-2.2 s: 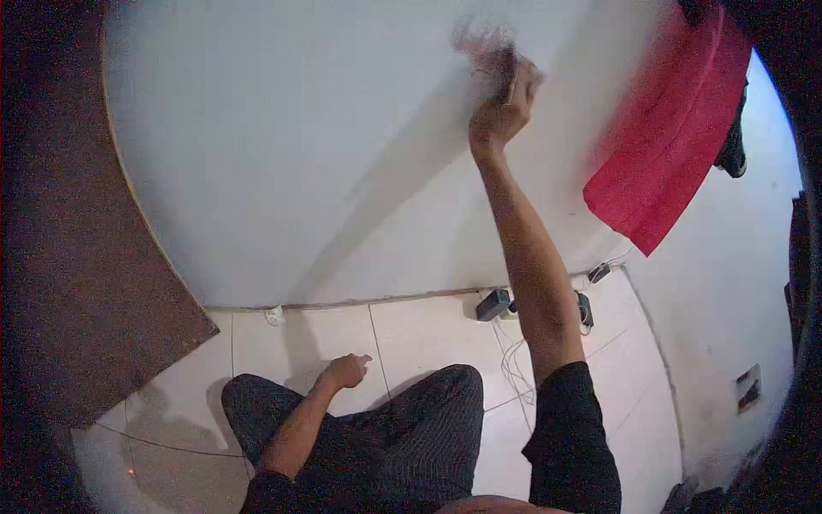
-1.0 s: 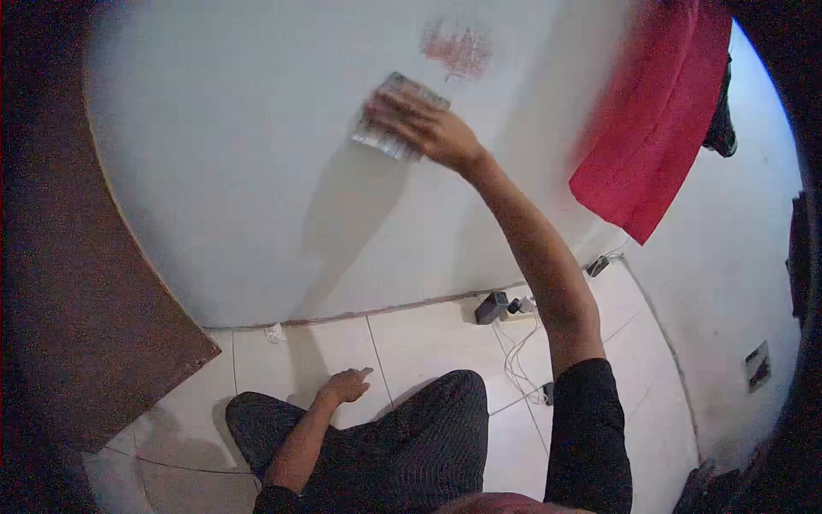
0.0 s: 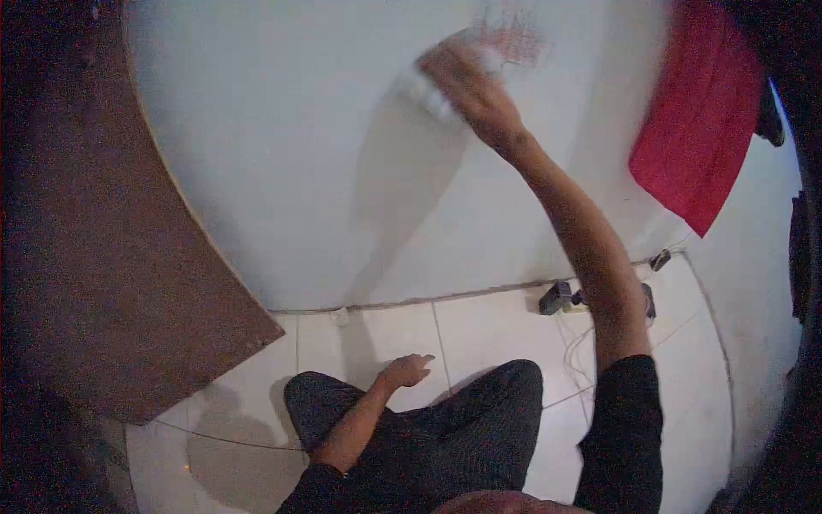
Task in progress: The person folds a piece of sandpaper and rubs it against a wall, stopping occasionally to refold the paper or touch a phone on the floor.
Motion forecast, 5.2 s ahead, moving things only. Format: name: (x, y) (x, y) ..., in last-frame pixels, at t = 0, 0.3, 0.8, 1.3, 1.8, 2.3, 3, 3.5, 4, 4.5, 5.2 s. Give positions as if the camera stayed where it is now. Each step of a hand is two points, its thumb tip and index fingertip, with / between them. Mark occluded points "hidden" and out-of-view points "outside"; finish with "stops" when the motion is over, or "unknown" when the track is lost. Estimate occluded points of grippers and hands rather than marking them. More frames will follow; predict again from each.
folded sandpaper with printed backing: (447, 77) (416, 115) (493, 56) (501, 41) (478, 63) (455, 73) (431, 124) (410, 139) (429, 79) (435, 92) (410, 154)
right hand: (471, 72)/(461, 51) (431, 104)/(411, 86) (467, 77)/(461, 53) (451, 85)/(442, 59) (444, 91)/(425, 70) (449, 88)/(443, 62) (439, 115)/(421, 96) (420, 124)/(401, 104) (423, 108)/(408, 91) (434, 107)/(414, 86) (422, 129)/(405, 112)

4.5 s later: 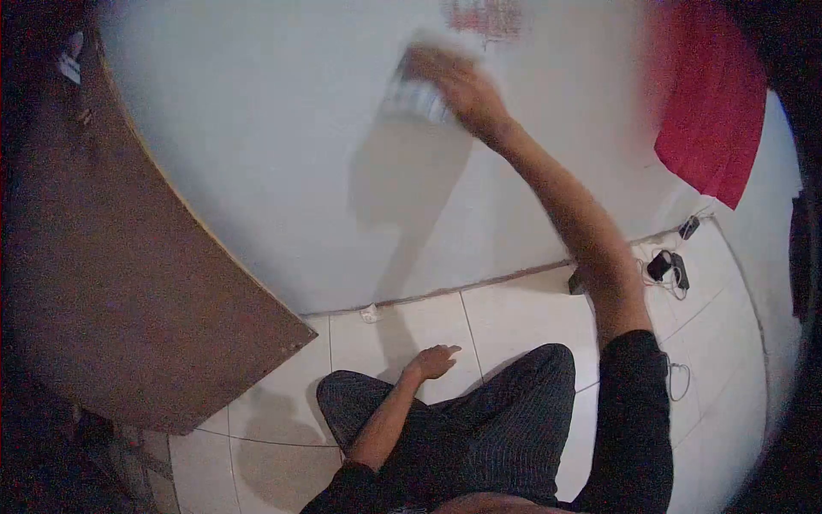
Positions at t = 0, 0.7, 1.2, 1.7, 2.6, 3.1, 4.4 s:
folded sandpaper with printed backing: (430, 80) (414, 147) (431, 96) (429, 282) (467, 345) (438, 278) (459, 104)
left hand: (455, 358)/(460, 343) (456, 357)/(461, 342) (456, 356)/(461, 341) (447, 350)/(448, 335) (472, 366)/(458, 335) (424, 294)/(437, 267) (441, 102)/(465, 82)
right hand: (432, 95)/(407, 77) (423, 120)/(401, 105) (431, 110)/(409, 92) (440, 291)/(429, 277) (471, 341)/(472, 347) (487, 330)/(470, 334) (473, 340)/(468, 333)

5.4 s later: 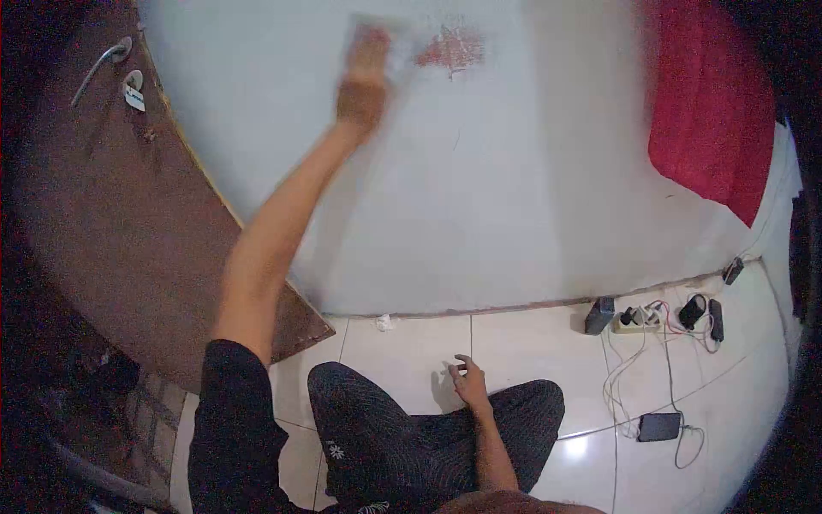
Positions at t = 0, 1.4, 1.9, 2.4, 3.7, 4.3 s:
folded sandpaper with printed backing: (376, 49) (429, 174) (453, 186) hidden (445, 150) (446, 147)
left hand: (378, 73)/(385, 38) (422, 151)/(441, 131) (446, 178)/(472, 169) unknown

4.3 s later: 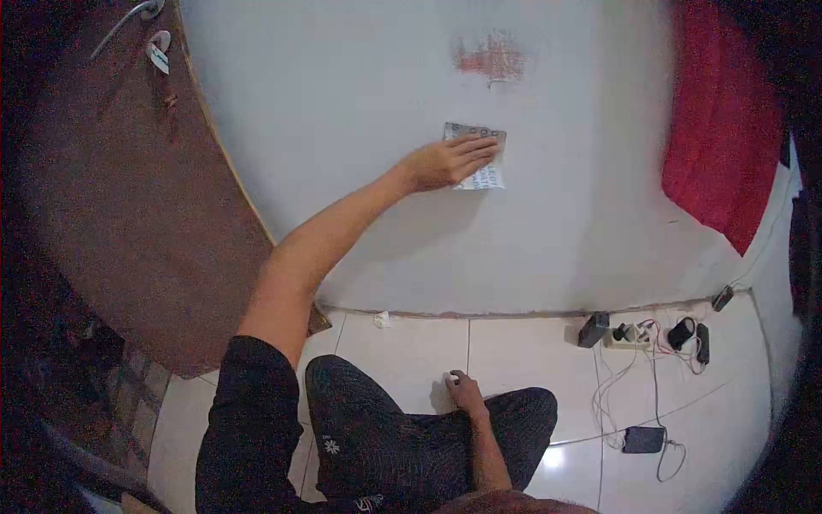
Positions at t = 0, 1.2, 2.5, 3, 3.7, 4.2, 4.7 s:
folded sandpaper with printed backing: (474, 157) (476, 158) (460, 113) (473, 166) (458, 88) (467, 151) (465, 153)
left hand: (471, 152)/(493, 142) (470, 155)/(494, 140) (454, 118)/(475, 97) (465, 161)/(490, 147) (448, 93)/(463, 71) (461, 149)/(483, 133) (462, 149)/(484, 136)

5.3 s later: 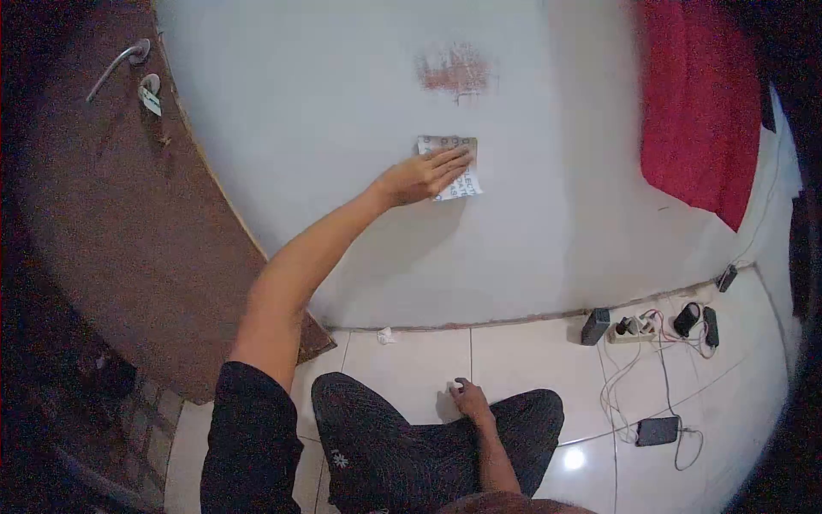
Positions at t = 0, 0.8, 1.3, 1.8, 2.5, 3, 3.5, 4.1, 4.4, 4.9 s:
folded sandpaper with printed backing: (448, 167) (395, 52) (446, 171) (386, 39) (370, 16) (312, 22) (299, 23) (347, 33) outside (334, 18)
left hand: (446, 171)/(466, 155) (391, 72)/(402, 45) (438, 172)/(461, 158) (380, 45)/(390, 14) (365, 21)/outside (322, 26)/outside (324, 21)/outside (354, 43)/(359, 10) outside (341, 27)/outside

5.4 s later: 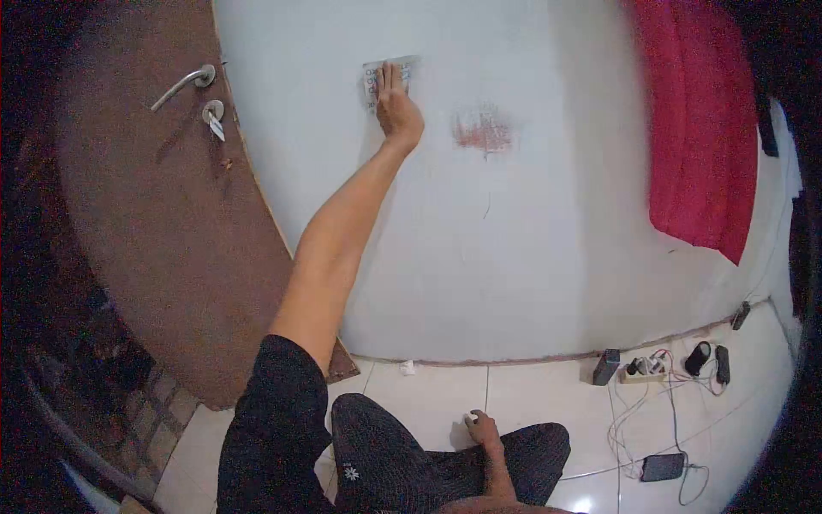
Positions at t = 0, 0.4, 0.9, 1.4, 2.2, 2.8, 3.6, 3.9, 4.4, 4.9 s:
folded sandpaper with printed backing: (389, 82) (375, 62) (399, 97) (389, 107) (435, 127) (467, 164) (486, 235) (412, 105) (459, 130) (489, 215)
left hand: (400, 91)/(398, 63) (391, 66)/(381, 42) (398, 111)/(410, 83) (390, 123)/(398, 103) (447, 147)/(451, 126) (465, 180)/(479, 159) (481, 234)/(499, 221) (438, 116)/(438, 87) (458, 142)/(469, 122) (484, 214)/(502, 202)

